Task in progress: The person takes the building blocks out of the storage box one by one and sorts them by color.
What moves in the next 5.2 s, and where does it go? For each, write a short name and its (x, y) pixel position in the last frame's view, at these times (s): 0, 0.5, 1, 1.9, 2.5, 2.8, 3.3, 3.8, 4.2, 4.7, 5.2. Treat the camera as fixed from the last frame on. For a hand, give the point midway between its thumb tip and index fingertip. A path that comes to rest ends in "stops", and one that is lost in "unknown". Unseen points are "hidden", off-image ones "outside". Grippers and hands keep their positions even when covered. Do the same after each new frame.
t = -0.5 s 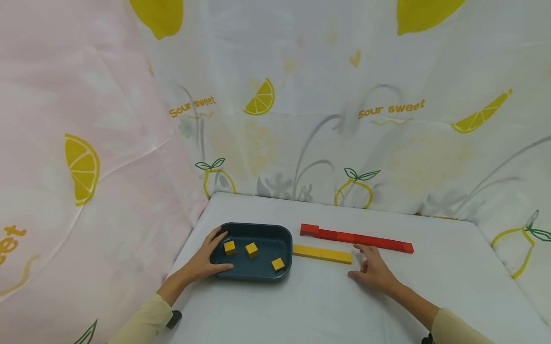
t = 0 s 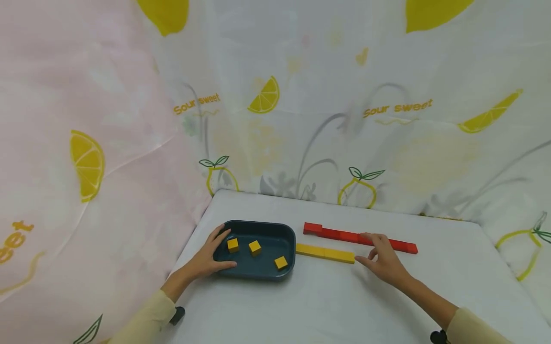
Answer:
yellow cube block: (232, 245) (232, 245) (232, 245) (232, 245) (232, 245) (232, 245) (230, 257) (231, 259) (232, 258) stops
right hand: (353, 248) (314, 248) (269, 248) (231, 245) (227, 249) (223, 254) (224, 261) stops

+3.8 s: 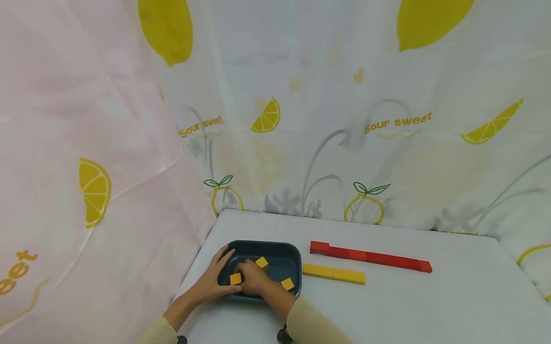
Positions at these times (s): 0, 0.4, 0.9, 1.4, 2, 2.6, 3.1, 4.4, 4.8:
yellow cube block: (235, 279) (236, 278) (238, 276) (237, 274) (237, 273) (238, 270) (245, 267) (349, 265) (365, 270)
right hand: (229, 283) (229, 283) (229, 281) (228, 280) (230, 278) (228, 274) (234, 273) (339, 267) (355, 273)

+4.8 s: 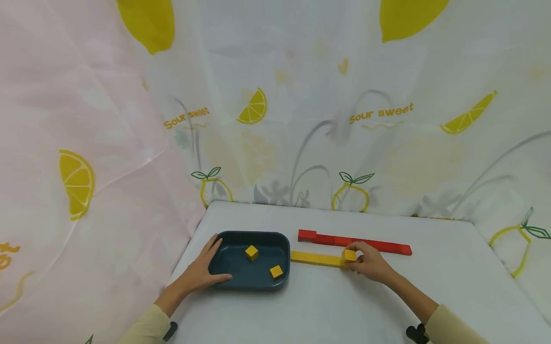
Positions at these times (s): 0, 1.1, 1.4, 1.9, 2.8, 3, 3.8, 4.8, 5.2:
yellow cube block: (350, 256) (359, 262) stops

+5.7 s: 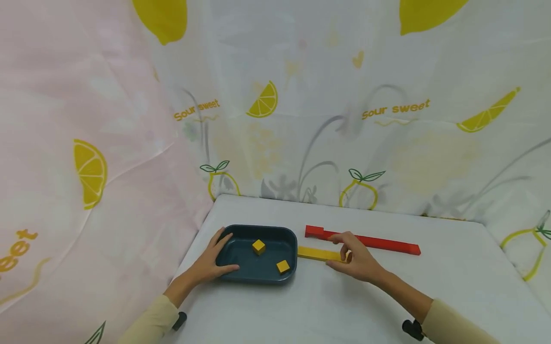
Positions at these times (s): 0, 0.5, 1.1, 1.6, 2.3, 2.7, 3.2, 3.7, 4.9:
right hand: (323, 253) (288, 254) (250, 244) (244, 242) (246, 245) (244, 250) (245, 255) (247, 254) (240, 252)

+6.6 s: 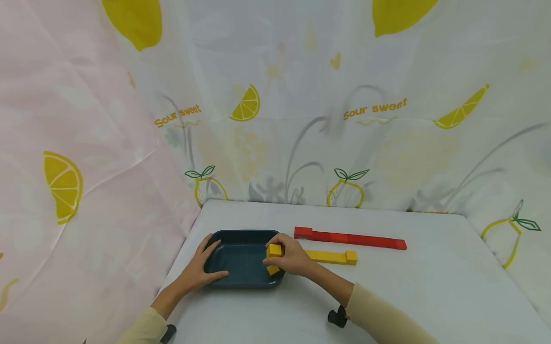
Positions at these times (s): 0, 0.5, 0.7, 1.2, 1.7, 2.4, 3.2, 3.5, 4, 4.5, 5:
yellow cube block: (274, 251) (313, 253) (327, 252) (353, 250) (365, 253) (369, 257) (365, 257) stops
right hand: (261, 257) (300, 258) (314, 256) (342, 253) (353, 257) (357, 261) (353, 262) stops

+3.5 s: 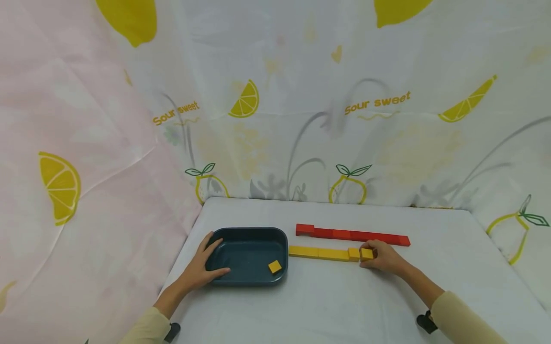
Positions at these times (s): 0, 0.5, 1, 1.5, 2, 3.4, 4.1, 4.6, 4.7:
right hand: (355, 259) (354, 258) (354, 258) (353, 258) (352, 258) (344, 248) (268, 258) (253, 263) (252, 265)

